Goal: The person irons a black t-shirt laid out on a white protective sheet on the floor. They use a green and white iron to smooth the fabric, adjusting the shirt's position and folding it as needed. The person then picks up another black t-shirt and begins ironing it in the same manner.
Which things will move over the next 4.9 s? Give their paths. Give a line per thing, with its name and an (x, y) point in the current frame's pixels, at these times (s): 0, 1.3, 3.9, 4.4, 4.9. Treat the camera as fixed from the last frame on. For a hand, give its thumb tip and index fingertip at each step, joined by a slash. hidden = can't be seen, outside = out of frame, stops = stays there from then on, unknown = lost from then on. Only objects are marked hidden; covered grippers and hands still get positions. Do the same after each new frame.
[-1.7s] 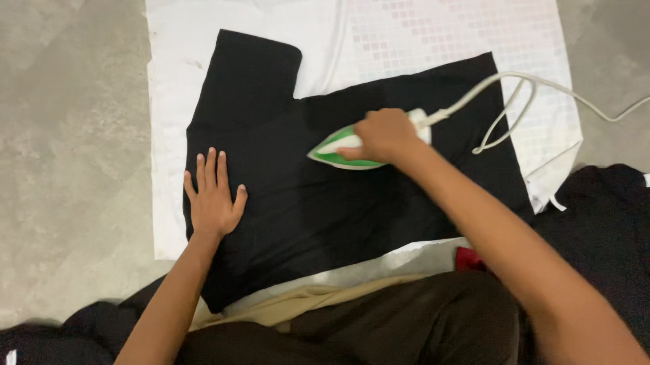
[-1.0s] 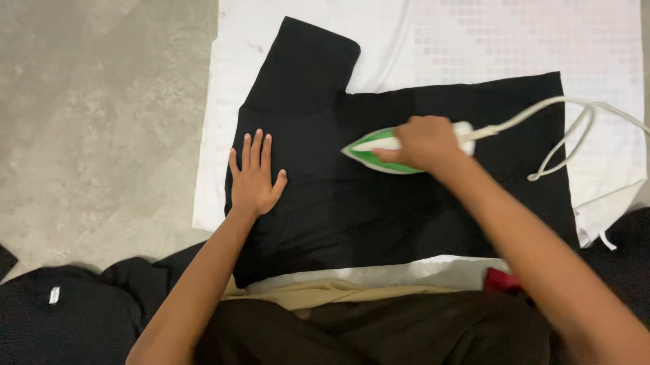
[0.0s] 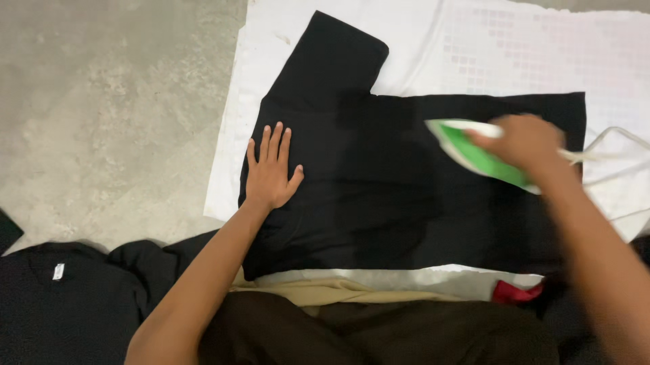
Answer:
green and white iron: (485, 152) (453, 147) hidden (638, 190) outside
black t-shirt: (401, 180) (401, 180) (410, 180) (417, 173) (399, 161)
left hand: (302, 167)/(289, 130) (301, 166)/(289, 131) (264, 151)/(258, 146) (271, 75)/(265, 75) (306, 47)/(292, 19)
right hand: (467, 137)/(495, 140) (428, 147)/(458, 143) unknown

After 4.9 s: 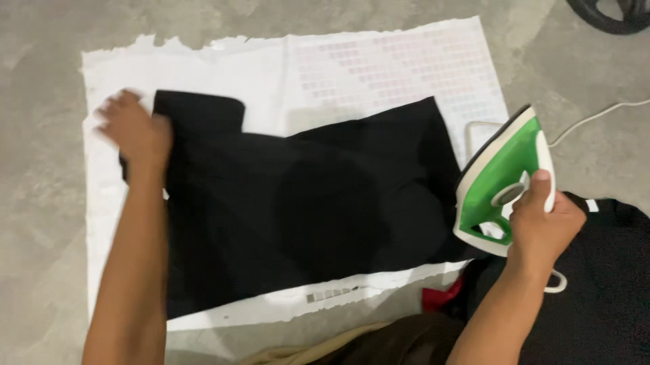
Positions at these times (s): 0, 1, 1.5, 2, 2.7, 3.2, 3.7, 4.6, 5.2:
green and white iron: (505, 186) (517, 186) (518, 192) (510, 188) (497, 187) (492, 185) (492, 184) (453, 179) (459, 177)
black t-shirt: (300, 203) (297, 189) (319, 184) (313, 181) (285, 183) (292, 177) (320, 175) (311, 173) (317, 174)
left hand: (167, 121)/(142, 100) (452, 90)/(447, 94) (209, 107)/(203, 92) (133, 106)/(138, 110) (377, 81)/(379, 61) (421, 93)/(420, 81) (171, 254)/(151, 240) (195, 268)/(192, 258) (183, 314)/(178, 307)
right hand: (541, 173)/(528, 214) (556, 180)/(536, 215) (559, 185)/(543, 218) (552, 176)/(534, 192) (534, 180)/(516, 217) (532, 185)/(515, 219) (508, 193)/(500, 192) (480, 162)/(478, 169) (489, 159)/(484, 184)

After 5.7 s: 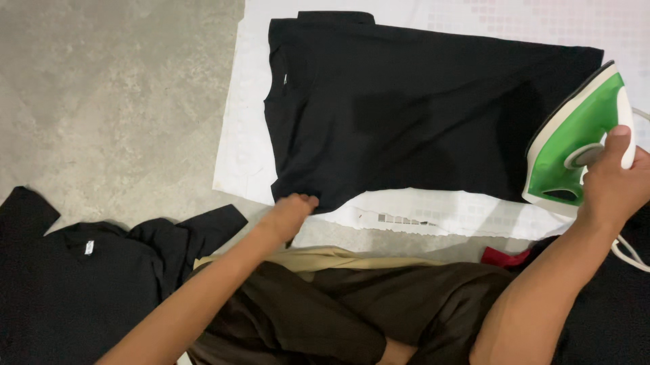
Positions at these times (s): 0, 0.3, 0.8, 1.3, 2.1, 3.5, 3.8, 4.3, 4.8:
green and white iron: (577, 144) (576, 145) (582, 144) outside (546, 110) (408, 143) (497, 151) (427, 143) (553, 177)
left hand: (298, 212)/(317, 200) (287, 191)/(288, 187) (314, 214)/(322, 213) (443, 214)/(450, 211) (387, 149)/(396, 133) (305, 125)/(305, 99) stops
right hand: (625, 128)/(605, 147) (622, 127)/(604, 161) (628, 129)/(613, 174) outside (545, 99)/(588, 92) (376, 143)/(404, 144) (473, 144)/(504, 154) (396, 149)/(426, 147) (532, 172)/(559, 181)

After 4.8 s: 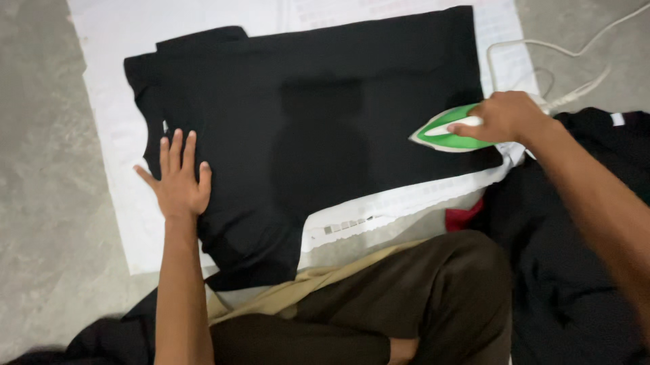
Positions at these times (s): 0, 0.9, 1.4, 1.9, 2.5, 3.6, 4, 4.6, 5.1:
green and white iron: (465, 129) (426, 148) (270, 144) (222, 164) (224, 178) (312, 157) (446, 123) (474, 152) (407, 140)
left hand: (205, 161)/(193, 134) (206, 166)/(195, 135) (188, 161)/(168, 131) (152, 137)/(153, 119) (182, 148)/(161, 117) (214, 164)/(211, 137) (214, 162)/(209, 135) (215, 167)/(207, 139) (187, 195)/(158, 187)
right hand: (445, 132)/(472, 129) (413, 161)/(433, 145) (238, 154)/(272, 137) (193, 179)/(224, 155) (192, 191)/(225, 167) (291, 170)/(314, 151) (426, 130)/(458, 124) (455, 148)/(489, 143) (417, 115)/(436, 141)

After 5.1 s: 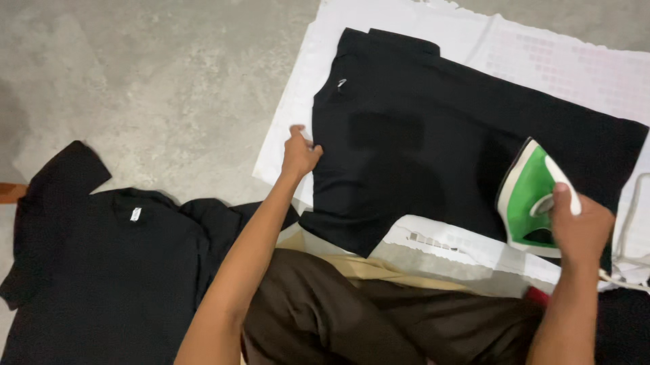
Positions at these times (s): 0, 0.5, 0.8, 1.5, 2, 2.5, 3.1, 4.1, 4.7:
green and white iron: (534, 201) (525, 197) (520, 197) (477, 198) (387, 164) (375, 160) (370, 153) (360, 193) (386, 215)
black t-shirt: (462, 147) (464, 139) (474, 138) (469, 140) (466, 147) stops
left hand: (322, 145)/(303, 127) (352, 110)/(328, 117) (381, 72)/(374, 62) (326, 187)/(331, 178) (331, 215)/(350, 198) (331, 218)/(347, 207) (332, 221)/(346, 211) (342, 153)/(354, 134) (336, 183)/(343, 171)
right hand: (561, 184)/(562, 215) (546, 185)/(552, 218) (538, 186)/(543, 216) (483, 196)/(496, 207) (381, 149)/(404, 155) (369, 145)/(393, 152) (362, 130)/(382, 140) (339, 198)/(361, 190) (364, 212)/(388, 208)

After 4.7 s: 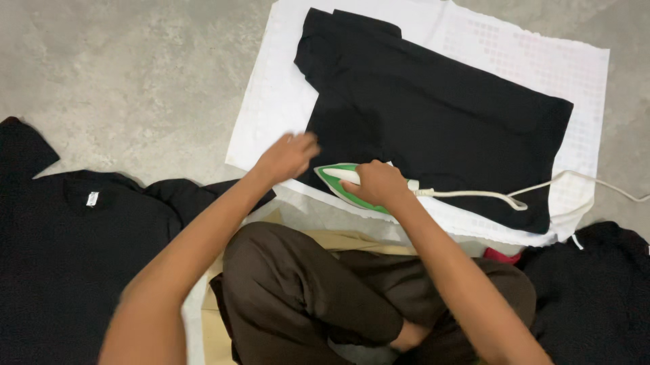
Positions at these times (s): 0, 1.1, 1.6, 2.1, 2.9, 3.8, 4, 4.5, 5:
green and white iron: (361, 186) (341, 136) (389, 165) (528, 171) (609, 195) (514, 156) (421, 142) (420, 123) (478, 133)
black t-shirt: (427, 124) (427, 124) (426, 123) (424, 129) (404, 126) (424, 128) stops
left hand: (310, 159)/(316, 148) (299, 192)/(309, 181) (294, 177)/(306, 172) (284, 207)/(290, 202) (505, 222)/(506, 219) (332, 123)/(332, 107) (304, 122)/(302, 104) stops
right hand: (340, 183)/(361, 180) (325, 113)/(348, 122) (382, 148)/(398, 154) (548, 152)/(539, 178) (637, 188)/(623, 211) (513, 151)/(518, 163) (409, 138)/(421, 137) (409, 110)/(420, 114) (459, 119)/(474, 132)

